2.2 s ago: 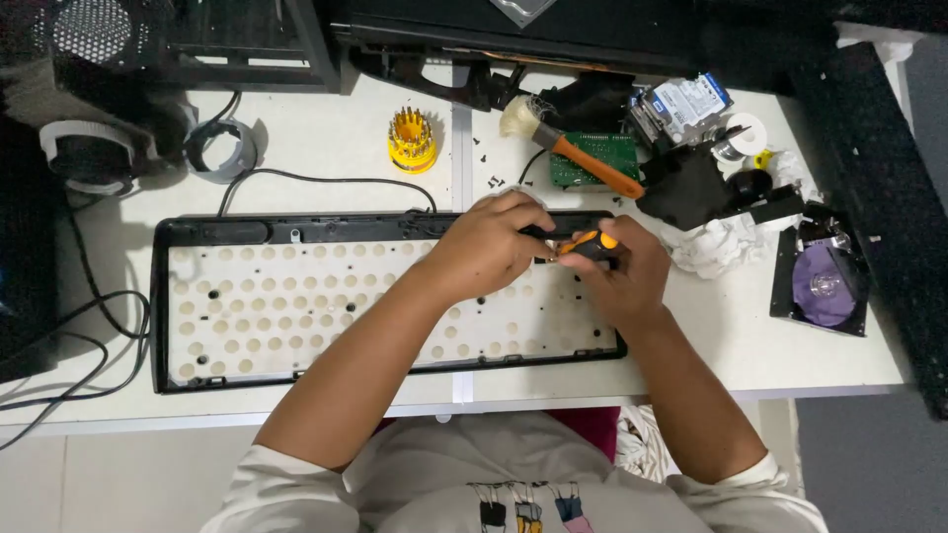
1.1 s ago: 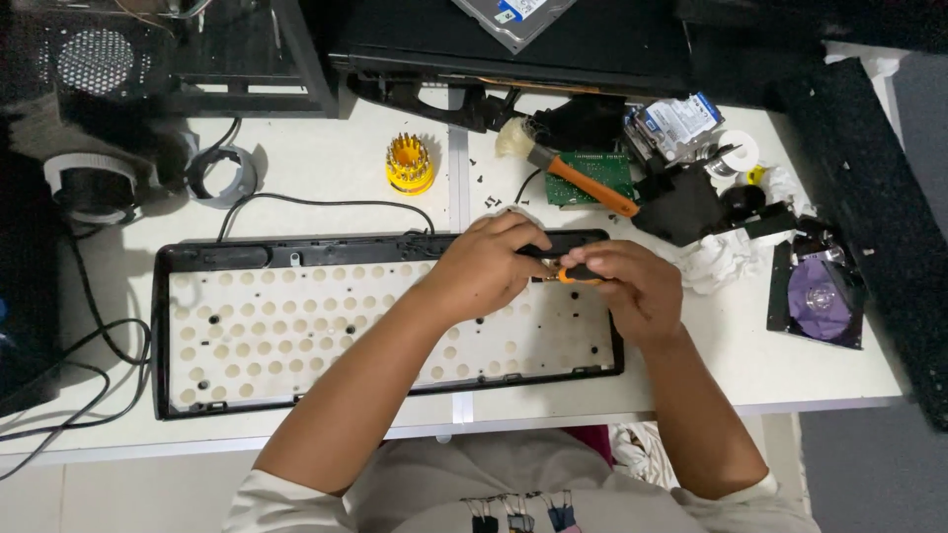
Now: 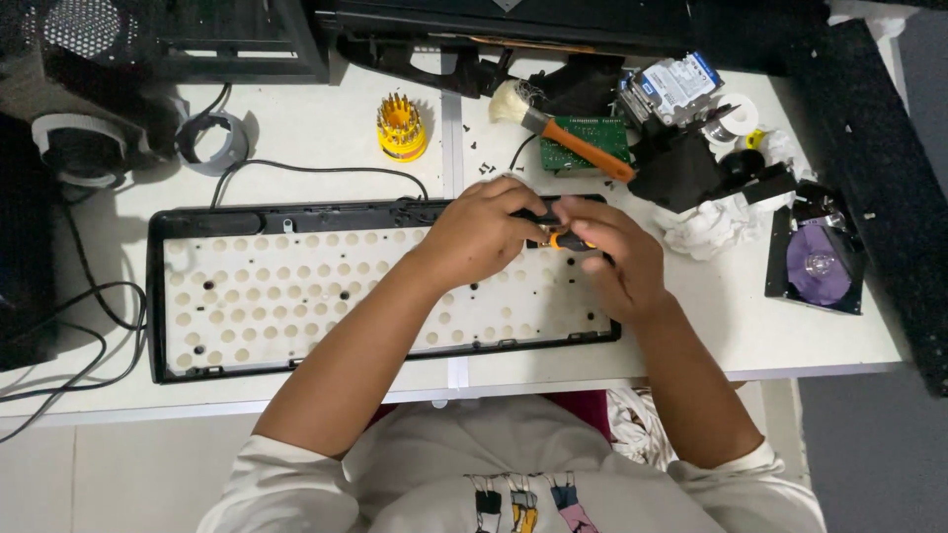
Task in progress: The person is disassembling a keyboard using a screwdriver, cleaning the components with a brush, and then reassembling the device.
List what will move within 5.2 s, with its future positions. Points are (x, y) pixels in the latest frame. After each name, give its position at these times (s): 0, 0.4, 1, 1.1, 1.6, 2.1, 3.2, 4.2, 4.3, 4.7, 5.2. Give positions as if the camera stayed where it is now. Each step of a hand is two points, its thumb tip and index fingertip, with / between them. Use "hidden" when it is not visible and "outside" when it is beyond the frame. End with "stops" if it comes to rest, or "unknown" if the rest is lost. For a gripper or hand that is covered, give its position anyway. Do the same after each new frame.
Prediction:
orange and black screwdriver: (569, 238) (572, 234) (580, 230) (578, 231) (635, 205) (648, 203) (590, 224) (572, 234) (576, 233) (575, 239) (578, 232)
right hand: (586, 257)/(574, 219) (566, 243)/(582, 214) (583, 240)/(599, 206) (577, 243)/(596, 210) (647, 212)/(681, 176) (667, 200)/(693, 163) (595, 231)/(619, 198) (590, 241)/(578, 206) (583, 246)/(584, 215) (577, 244)/(583, 217) (566, 237)/(592, 205)

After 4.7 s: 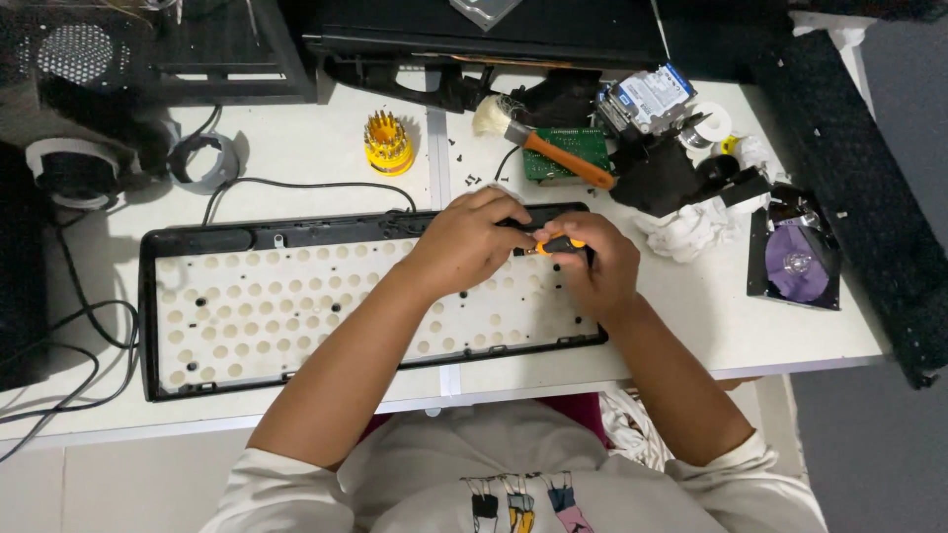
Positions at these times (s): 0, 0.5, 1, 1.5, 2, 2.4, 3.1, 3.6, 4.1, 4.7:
orange and black screwdriver: (557, 244) (560, 237) (560, 240) (561, 236) (566, 225) (587, 201) (574, 212) (585, 220) (589, 213) (580, 214)
left hand: (517, 242)/(531, 246) (514, 240)/(534, 231) (514, 239)/(528, 239) (517, 242)/(528, 238) (512, 240)/(528, 228) (515, 237)/(519, 230) (515, 233)/(518, 226) stops
right hand: (558, 248)/(564, 222) (548, 242)/(572, 211) (546, 250)/(563, 220) (552, 245)/(566, 218) (555, 230)/(578, 197) (580, 200)/(613, 170) (548, 213)/(596, 186) (553, 211)/(591, 204) (563, 203)/(600, 197) (557, 208)/(589, 200)

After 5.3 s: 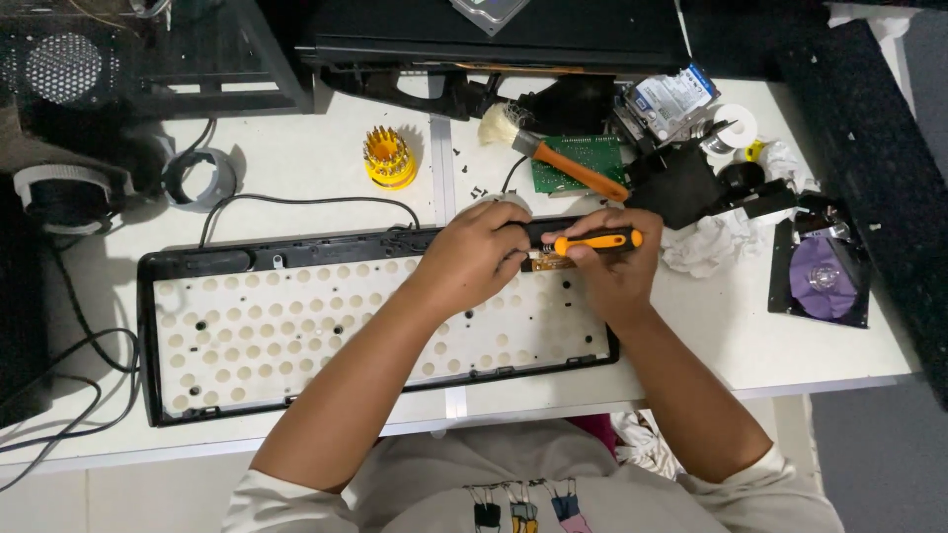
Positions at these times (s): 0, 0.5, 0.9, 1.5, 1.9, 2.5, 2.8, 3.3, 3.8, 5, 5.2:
orange and black screwdriver: (595, 241) (592, 238) (612, 236) (613, 229) (615, 232) (611, 232) (606, 232) (603, 231) stops
left hand: (522, 252)/(525, 247) (528, 256)/(530, 245) (518, 235)/(520, 223) (529, 256)/(532, 250) (534, 251)/(527, 246) stops
right hand: (565, 239)/(605, 225) (564, 237)/(603, 218) (599, 241)/(629, 214) (600, 232)/(634, 197) (605, 230)/(636, 196) (600, 231)/(630, 198) (593, 227)/(621, 194) (585, 230)/(615, 197) (581, 230)/(613, 197) (573, 226)/(608, 209) (572, 226)/(608, 207)

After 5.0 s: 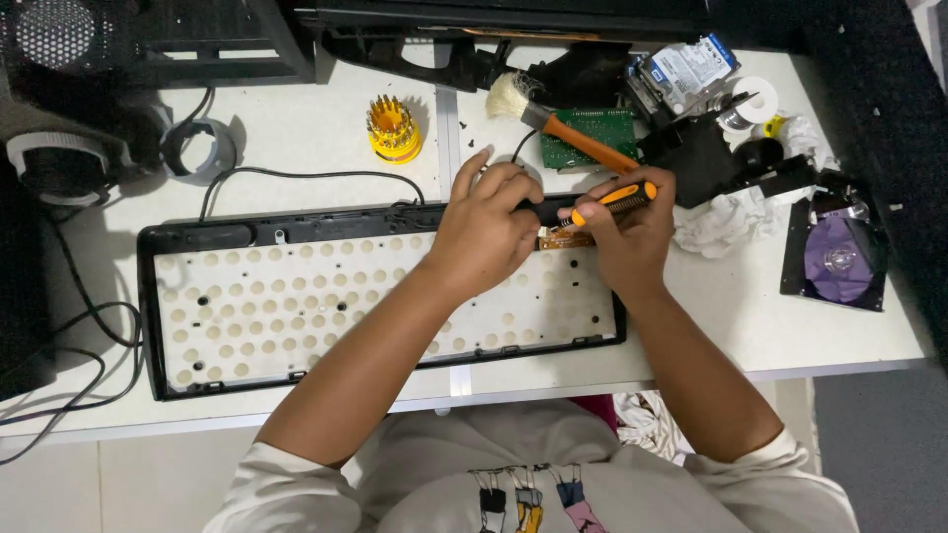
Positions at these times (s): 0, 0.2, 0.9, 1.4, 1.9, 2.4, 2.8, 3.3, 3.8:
orange and black screwdriver: (610, 201) (610, 203) (593, 189) (584, 187) (580, 189) (585, 198) (568, 187) (558, 183) (556, 179)
left hand: (534, 223)/(534, 227) (536, 222)/(531, 228) (538, 244)/(544, 197) (549, 262)/(548, 187) (551, 258)/(546, 190) (543, 237)/(548, 192) (537, 234)/(542, 193) (538, 236)/(537, 167) (537, 234)/(531, 170)
right hand: (583, 200)/(620, 183) (583, 200)/(621, 181) (580, 181)/(602, 155) (565, 177)/(588, 161) (558, 181)/(581, 167) (554, 191)/(580, 178) (539, 183)/(567, 158) (530, 182)/(552, 159) (529, 176)/(544, 158)

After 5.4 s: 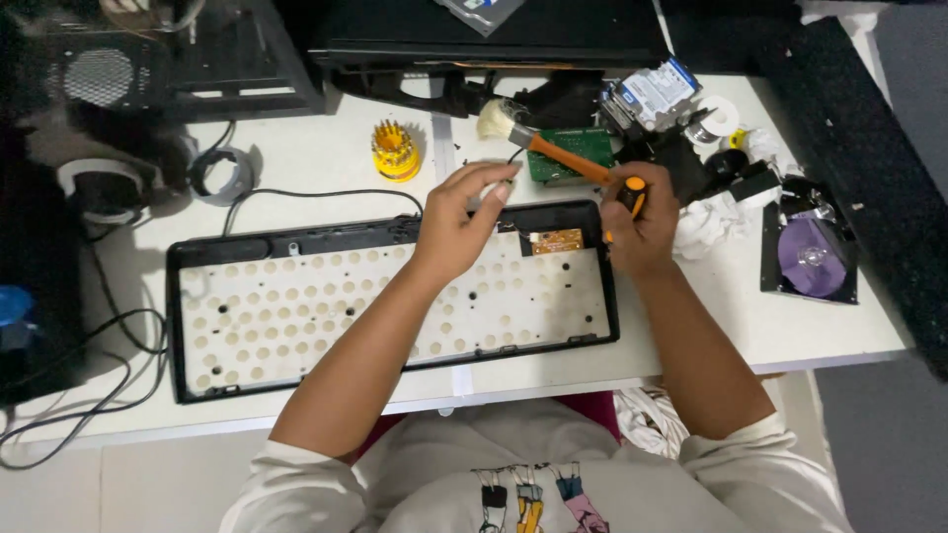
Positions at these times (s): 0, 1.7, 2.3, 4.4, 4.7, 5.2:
orange and black screwdriver: (628, 203) (600, 234) (600, 248) (592, 237) (561, 232) (507, 216)
left hand: (506, 188)/(517, 167) (195, 323)/(159, 196) (215, 323)/(169, 287) (344, 495)/(299, 488) (356, 282)/(374, 249) (488, 276)/(495, 240)
right hand: (612, 195)/(615, 172) (585, 238)/(596, 214) (576, 260)/(594, 237) (567, 243)/(577, 211) (544, 247)/(547, 207) (506, 232)/(499, 198)

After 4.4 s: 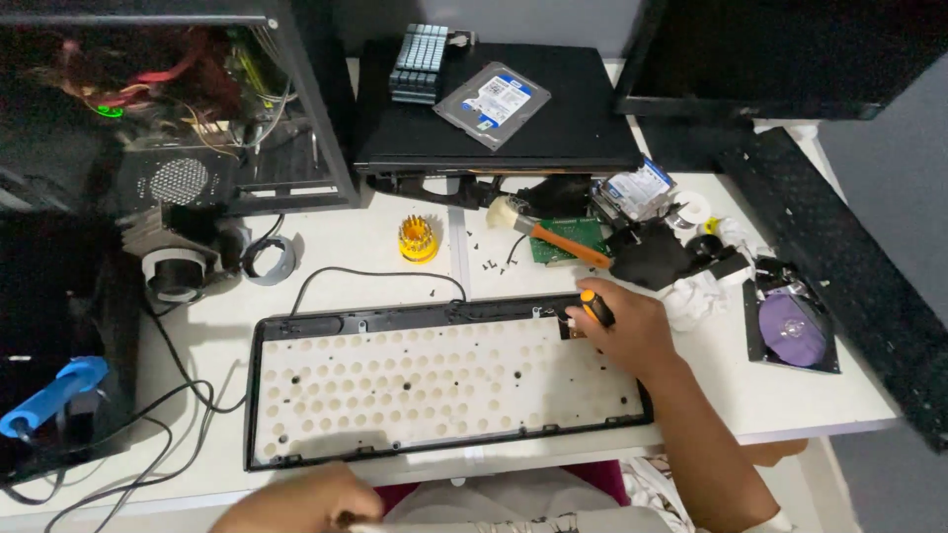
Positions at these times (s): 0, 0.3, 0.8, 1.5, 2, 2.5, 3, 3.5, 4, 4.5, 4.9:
orange and black screwdriver: (595, 308) (568, 304) (521, 290) (520, 282) (521, 282) (523, 284) (522, 282) (524, 280) (519, 290) (521, 292) (530, 283)
left hand: outside (397, 346)/(413, 318) (506, 342)/(511, 310) (415, 272)/(423, 261) (431, 296)/(433, 285) (426, 287)/(426, 285) (460, 288)/(461, 284) (426, 276)/(441, 269) (433, 295)/(441, 286) (450, 285)/(451, 283) (494, 283)/(499, 266)
right hand: (574, 313)/(581, 285) (554, 317)/(555, 282) (520, 304)/(514, 274) (526, 293)/(518, 271) (527, 292)/(519, 270) (530, 292)/(522, 272) (528, 291)/(520, 269) (531, 291)/(522, 267) (527, 302)/(519, 279) (526, 300)/(519, 278) (535, 296)/(529, 273)

